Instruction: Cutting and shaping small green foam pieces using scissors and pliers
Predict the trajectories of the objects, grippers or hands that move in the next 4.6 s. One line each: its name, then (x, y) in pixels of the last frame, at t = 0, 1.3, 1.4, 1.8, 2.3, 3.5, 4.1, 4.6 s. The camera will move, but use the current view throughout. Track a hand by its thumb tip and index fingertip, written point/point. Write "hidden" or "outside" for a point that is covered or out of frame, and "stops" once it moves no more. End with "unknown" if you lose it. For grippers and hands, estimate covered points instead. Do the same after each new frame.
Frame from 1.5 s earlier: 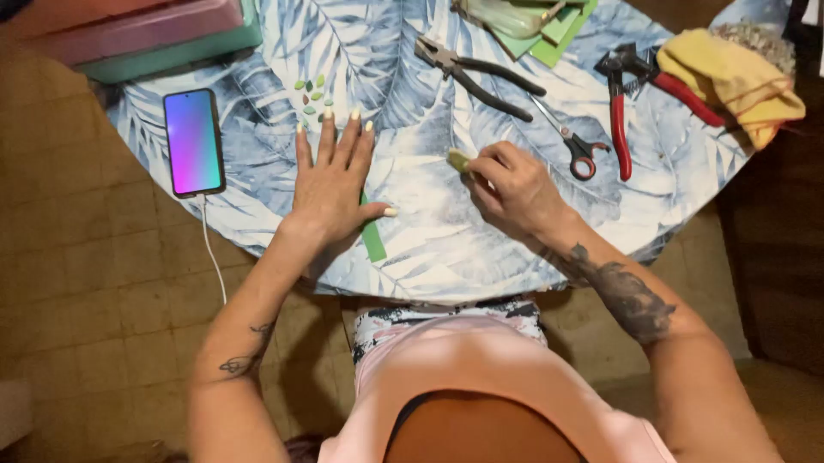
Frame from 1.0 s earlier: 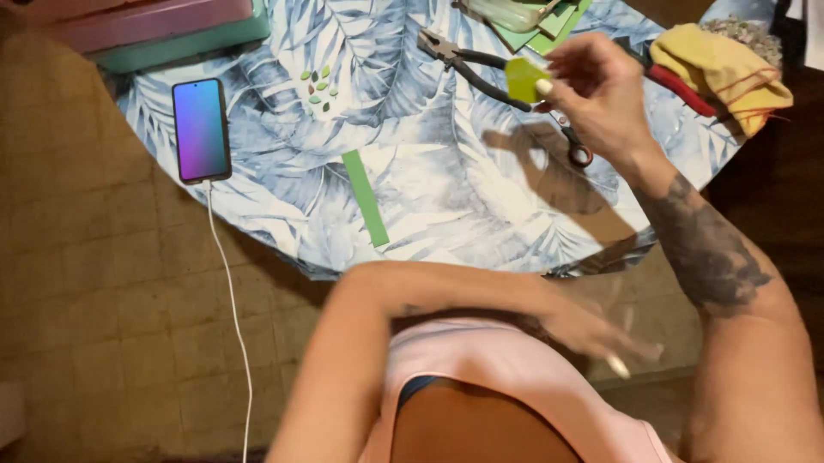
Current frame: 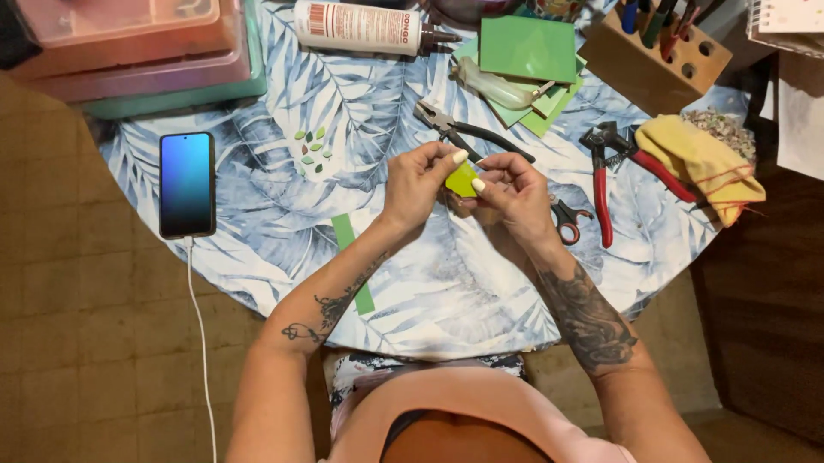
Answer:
lime green piece: (462, 180) (453, 175) (453, 174) (454, 178) (446, 232) (449, 226) stops
red and black scissors: (559, 211) (561, 191) (557, 198) (559, 194) (497, 230) (483, 246) stops
left hand: (462, 153)/(464, 153) (435, 157)/(453, 155) (434, 158)/(453, 156) (437, 160)/(455, 159) (454, 210)/(452, 198) (469, 240)/(453, 207) stops
right hand: (478, 182)/(483, 163) (563, 204)/(567, 189) (557, 210)/(563, 199) (556, 214)/(557, 175) (517, 245)/(495, 223) (481, 259)/(467, 248) stops

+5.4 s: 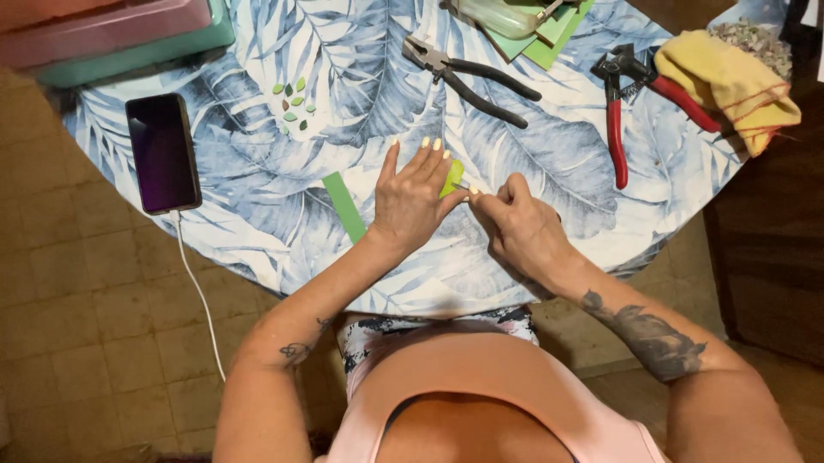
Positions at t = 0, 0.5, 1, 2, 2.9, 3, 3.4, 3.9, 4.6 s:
red and black scissors: (489, 197) (489, 195) (493, 207) (522, 184) (537, 134) (512, 139) (507, 99) (496, 108) (488, 105)
left hand: (474, 192)/(451, 157) (468, 197)/(451, 158) (452, 200)/(452, 159) (425, 193)/(452, 158) (448, 210)/(451, 163) (448, 208)/(450, 164) (462, 212)/(438, 115) (467, 207)/(436, 110) (466, 202)/(439, 117)
right hand: (485, 211)/(480, 211) (493, 206)/(476, 199) (496, 217)/(484, 218) (521, 190)/(503, 167) (496, 164)/(490, 161) (469, 163)/(467, 156) (474, 121)/(478, 74) (487, 69)/(474, 81) (476, 72)/(482, 93)

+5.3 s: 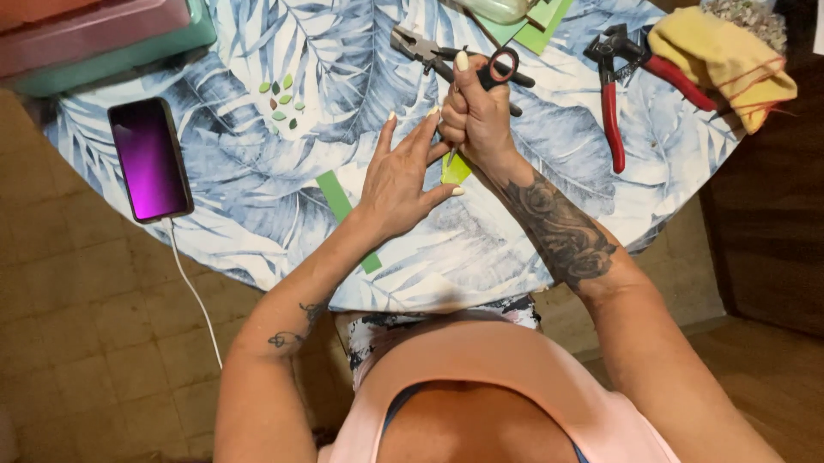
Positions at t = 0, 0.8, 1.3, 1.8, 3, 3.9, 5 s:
red and black scissors: (479, 93) (486, 95) (476, 99) (485, 94) (497, 99) (491, 90) (482, 95)
right hand: (461, 59)/(469, 80) (472, 55)/(475, 93) (456, 68)/(466, 90) (471, 58)/(477, 89) (477, 67)/(490, 94) (466, 67)/(481, 82) (456, 74)/(470, 83)

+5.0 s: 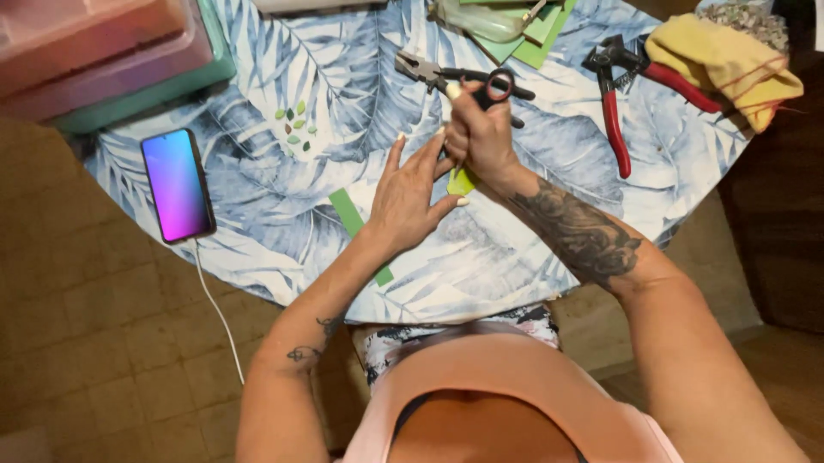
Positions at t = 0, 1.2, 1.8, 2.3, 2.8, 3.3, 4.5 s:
red and black scissors: (480, 108) (485, 108) (488, 109) (489, 109) (490, 108) (496, 113) (486, 127)
right hand: (455, 90)/(468, 98) (462, 88)/(475, 111) (470, 87)/(478, 100) (467, 87)/(477, 102) (469, 91)/(473, 103) (478, 95)/(487, 104) (463, 114)/(472, 119)

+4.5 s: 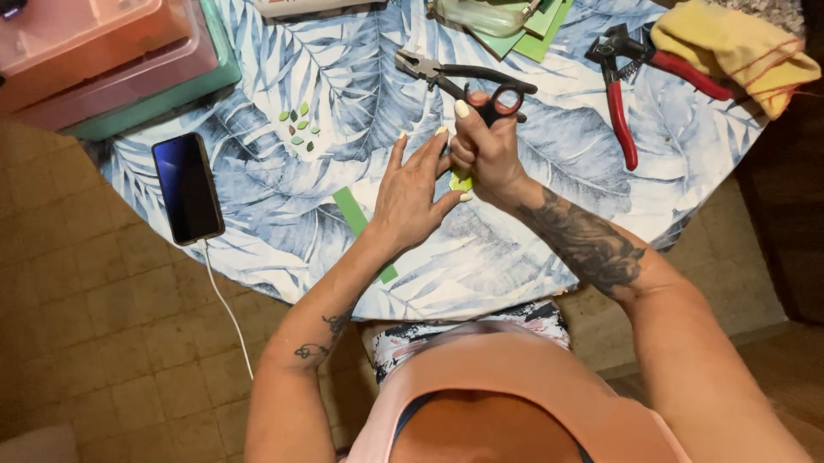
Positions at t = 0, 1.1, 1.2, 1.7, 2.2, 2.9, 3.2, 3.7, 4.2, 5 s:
lime green piece: (461, 179) (467, 177) (465, 177) (465, 179) (466, 177) (465, 179) (470, 178) (468, 173) (462, 164) (443, 150)
red and black scissors: (485, 120) (507, 105) (494, 118) (496, 117) (497, 111) (494, 116) (504, 114) (573, 111) (569, 102) (569, 102)
left hand: (470, 194)/(445, 135) (467, 197)/(450, 137) (467, 195)/(446, 135) (467, 198)/(448, 139) (471, 193)/(451, 138) (470, 194)/(447, 135) (470, 195)/(452, 138) (460, 192)/(459, 134) (476, 188)/(447, 135) (411, 120)/(426, 145)
right hand: (462, 107)/(471, 113) (486, 86)/(493, 115) (470, 99)/(476, 119) (474, 95)/(487, 127) (475, 98)/(486, 120) (470, 105)/(476, 122) (483, 100)/(485, 111) (555, 123)/(562, 79) (476, 157)/(477, 143) (457, 144)/(456, 137)

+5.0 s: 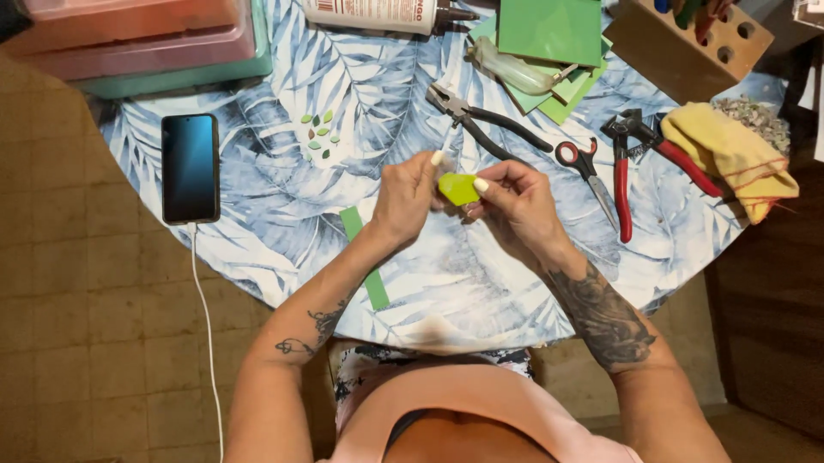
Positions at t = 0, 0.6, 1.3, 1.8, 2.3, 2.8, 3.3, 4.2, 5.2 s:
lime green piece: (460, 189) (473, 167) (460, 160) (459, 169) (456, 168) (453, 168) (456, 165) (458, 164) (450, 181)
left hand: (436, 155)/(445, 180) (628, 454)/(636, 440) (464, 151)/(456, 145) (440, 142)/(451, 153) (440, 142)/(448, 152) (444, 142)/(448, 154) (440, 139)/(448, 149) (455, 166)/(455, 145) (448, 184)/(457, 160)
right hand: (474, 186)/(474, 178) (498, 159)/(496, 151) (476, 162)/(475, 155) (473, 160)/(469, 163) (477, 162)/(465, 161) (470, 165)/(464, 162) (474, 174)/(466, 157) (476, 163)/(480, 145) (457, 179)/(459, 171)

